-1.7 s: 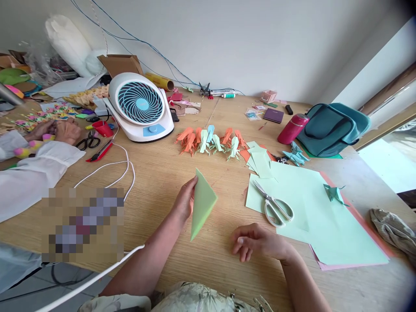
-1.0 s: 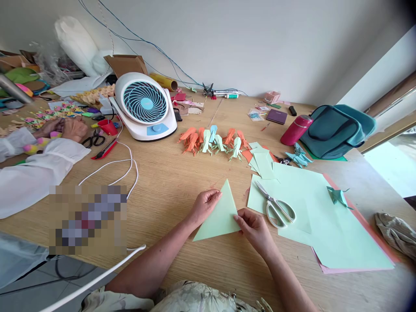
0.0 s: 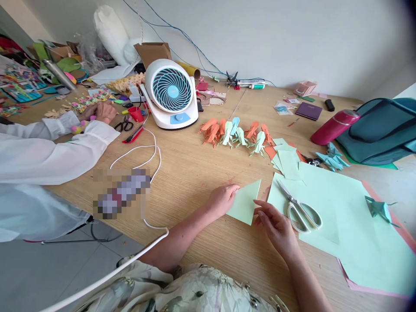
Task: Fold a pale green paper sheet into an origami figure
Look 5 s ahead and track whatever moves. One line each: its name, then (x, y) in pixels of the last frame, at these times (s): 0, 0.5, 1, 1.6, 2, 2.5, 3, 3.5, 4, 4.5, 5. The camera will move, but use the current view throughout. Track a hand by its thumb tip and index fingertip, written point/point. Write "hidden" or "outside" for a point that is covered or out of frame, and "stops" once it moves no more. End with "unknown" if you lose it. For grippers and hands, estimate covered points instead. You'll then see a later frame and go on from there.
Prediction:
pale green folded paper triangle: (244, 203) (245, 208) (247, 201) (233, 204) (240, 200) (245, 196) (249, 197) (248, 201) (243, 218) (241, 227) (252, 211)
left hand: (236, 191)/(242, 191) (238, 194)/(249, 192) (247, 192)/(245, 190) (238, 183)/(239, 192) (235, 177)/(239, 173) (235, 182)/(241, 169) (247, 197)/(250, 184) (243, 193)/(244, 178) (252, 213)/(248, 210) (248, 226)/(243, 222) (250, 208)/(252, 209)
right hand: (260, 212)/(254, 203) (259, 214)/(251, 207) (254, 226)/(256, 199) (248, 222)/(247, 204) (254, 218)/(252, 203) (264, 213)/(259, 201) (271, 210)/(265, 206) (265, 212)/(262, 214) (257, 217)/(255, 221) (255, 221)/(255, 226) (273, 211)/(273, 197)

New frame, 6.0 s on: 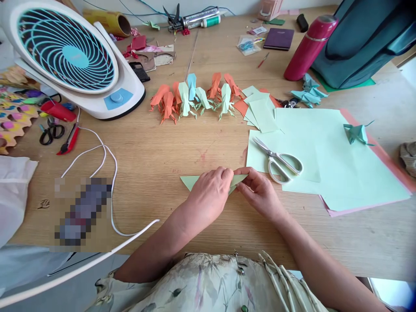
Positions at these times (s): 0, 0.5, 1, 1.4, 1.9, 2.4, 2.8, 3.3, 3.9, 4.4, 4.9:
pale green folded paper triangle: (216, 184) (204, 181) (200, 180) (198, 179) (198, 177) (198, 176) (198, 175) (195, 175) (198, 176) (194, 177) (191, 185)
left hand: (226, 186)/(233, 187) (232, 183)/(245, 179) (238, 179)/(242, 178) (236, 180)/(242, 178) (239, 177)/(240, 179) (237, 177)/(239, 180) (237, 177)/(239, 180) (236, 178)/(240, 179) (233, 181)/(240, 179) (233, 178)/(232, 182) (234, 180)/(235, 180)
right hand: (237, 183)/(234, 177) (239, 180)/(233, 174) (240, 179)/(232, 173) (241, 177)/(236, 178) (243, 176)/(235, 175) (241, 177)/(233, 177) (242, 177)/(234, 178) (243, 178)/(241, 178) (245, 175)/(242, 177) (245, 174)/(244, 177) (246, 175)/(245, 180)

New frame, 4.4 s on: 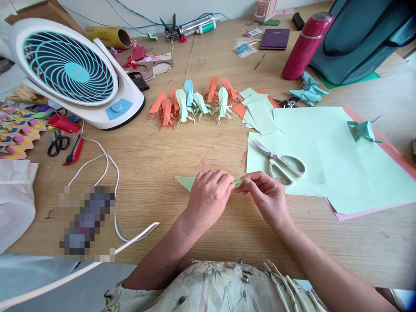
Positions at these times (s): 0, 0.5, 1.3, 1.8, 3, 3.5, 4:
pale green folded paper triangle: (192, 184) (190, 192) (209, 196) (206, 193) (205, 195) (221, 190) (222, 189)
left hand: (232, 184)/(231, 187) (233, 185)/(234, 185) (237, 193)/(238, 187) (234, 188)/(237, 187) (231, 190)/(236, 188) (222, 186)/(221, 191) (220, 182)/(218, 190)

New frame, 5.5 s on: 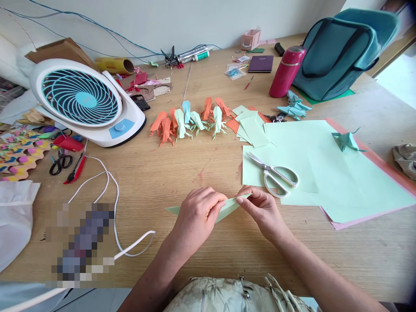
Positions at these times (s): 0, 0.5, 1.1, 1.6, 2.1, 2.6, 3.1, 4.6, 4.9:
pale green folded paper triangle: (224, 209) (224, 208) (222, 208) (221, 211) (218, 212) (218, 213) (220, 216) (214, 218) (211, 217)
left hand: (222, 202)/(225, 207) (220, 202)/(223, 207) (219, 202)/(222, 207) (219, 202)/(223, 207) (217, 200)/(221, 207) (218, 201)/(223, 207) (222, 201)/(222, 209) (213, 210)/(211, 206) (202, 205)/(199, 208)
right hand: (237, 198)/(238, 205) (240, 195)/(246, 212) (251, 188)/(236, 202) (236, 197)/(238, 207) (236, 199)/(233, 196) (238, 197)/(236, 202) (237, 196)/(234, 197) (233, 203)/(236, 209) (235, 202)/(238, 208)

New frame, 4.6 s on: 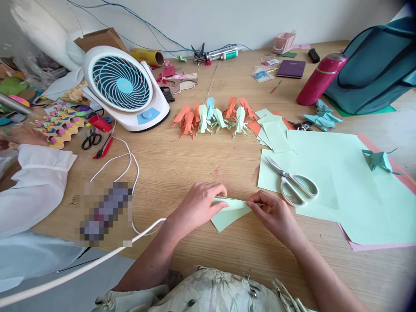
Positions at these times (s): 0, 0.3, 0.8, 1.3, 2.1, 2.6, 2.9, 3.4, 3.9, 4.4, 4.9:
left hand: (227, 205)/(226, 201) (216, 199)/(213, 201) (218, 197)/(216, 199) (217, 195)/(216, 199) (221, 217)/(229, 207) (221, 218)/(229, 207) (222, 218)/(231, 207) (225, 220)/(232, 208) (230, 230)/(231, 208) (231, 234)/(231, 207) (232, 234)/(232, 207)
right hand: (248, 202)/(249, 209) (249, 202)/(251, 208) (251, 205)/(254, 210) (251, 210)/(235, 205) (253, 210)/(235, 203) (252, 210)/(235, 203) (251, 210)/(234, 203) (244, 219)/(232, 200) (228, 239)/(230, 205) stops

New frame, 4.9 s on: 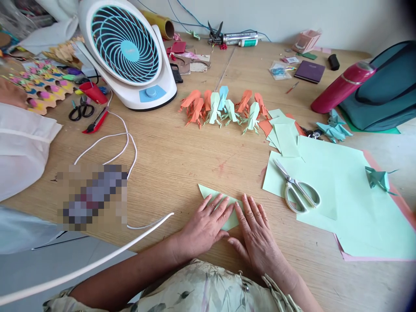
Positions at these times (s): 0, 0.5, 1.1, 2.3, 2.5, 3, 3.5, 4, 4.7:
pale green folded paper triangle: (229, 209) (229, 210) (229, 211) (227, 211) (228, 211) (230, 212) (231, 211) (227, 212) (223, 214)
left hand: (232, 233)/(234, 206) (231, 235)/(234, 205) (231, 236)/(234, 206) (227, 259)/(228, 213) (226, 259)/(227, 213) (233, 243)/(233, 209) (235, 245)/(234, 206) (216, 207)/(217, 187) (216, 203)/(206, 176)
right hand: (228, 236)/(236, 204) (226, 236)/(234, 205) (224, 238)/(234, 204) (227, 235)/(235, 204) (227, 235)/(236, 204) (230, 234)/(240, 204) (231, 232)/(243, 203) (244, 221)/(245, 203) (238, 222)/(241, 226)

